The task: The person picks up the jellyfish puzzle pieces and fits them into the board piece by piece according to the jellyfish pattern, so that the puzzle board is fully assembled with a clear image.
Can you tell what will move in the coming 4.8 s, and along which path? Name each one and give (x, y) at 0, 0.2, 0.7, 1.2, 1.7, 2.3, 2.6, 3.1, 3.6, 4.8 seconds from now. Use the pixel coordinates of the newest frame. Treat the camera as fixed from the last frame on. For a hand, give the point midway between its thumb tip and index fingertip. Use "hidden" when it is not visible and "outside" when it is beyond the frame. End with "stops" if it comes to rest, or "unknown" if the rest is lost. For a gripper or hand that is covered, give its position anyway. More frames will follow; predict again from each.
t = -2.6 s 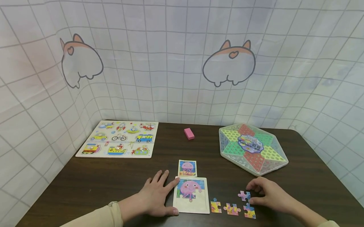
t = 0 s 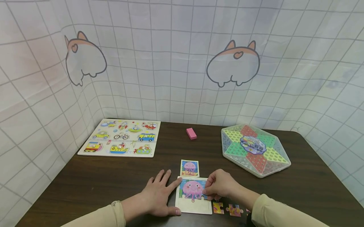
right hand: (203, 189) (203, 189) (202, 188) (202, 188) (204, 190) (200, 186) (201, 185) (211, 183) (215, 198) (211, 204)

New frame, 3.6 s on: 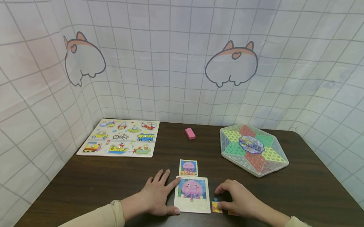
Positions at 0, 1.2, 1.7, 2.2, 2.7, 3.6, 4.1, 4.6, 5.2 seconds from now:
yellow jigsaw piece with blue tab: (216, 206) (215, 209) (200, 200) (184, 200) (182, 202) stops
right hand: (214, 197) (210, 203) (198, 195) (185, 195) (182, 197) (184, 196) (183, 190) stops

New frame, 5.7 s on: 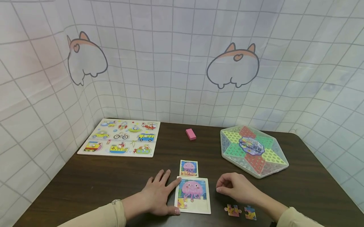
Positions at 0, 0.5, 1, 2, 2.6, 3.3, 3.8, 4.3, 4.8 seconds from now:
pink and yellow jigsaw piece: (233, 211) (233, 211) (233, 210) (218, 196) (198, 199) (192, 203) stops
right hand: (214, 187) (234, 194) (232, 206) (218, 195) (199, 195) (195, 199) (196, 199) (196, 197) (195, 194)

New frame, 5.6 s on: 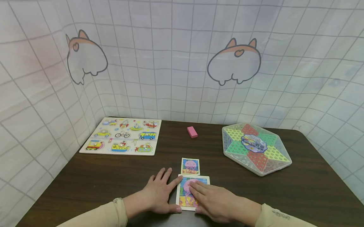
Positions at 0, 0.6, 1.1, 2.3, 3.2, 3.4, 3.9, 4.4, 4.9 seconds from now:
blue and yellow jigsaw piece: (253, 216) (253, 216) (253, 216) (252, 210) (244, 199) (237, 195) (218, 195) (204, 201) (203, 202)
right hand: (190, 196) (188, 196) (198, 185) (248, 203) (239, 193) (233, 190) (216, 191) (205, 196) (203, 197)

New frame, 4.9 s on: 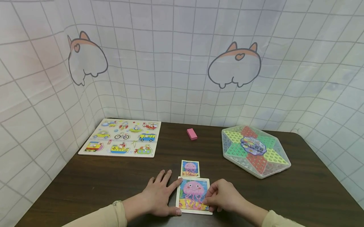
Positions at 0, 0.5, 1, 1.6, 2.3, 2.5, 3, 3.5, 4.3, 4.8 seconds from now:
right hand: (203, 199) (204, 198) (203, 196) (196, 195) (189, 197) (193, 196) (208, 201) (208, 201) (195, 198) (196, 200)

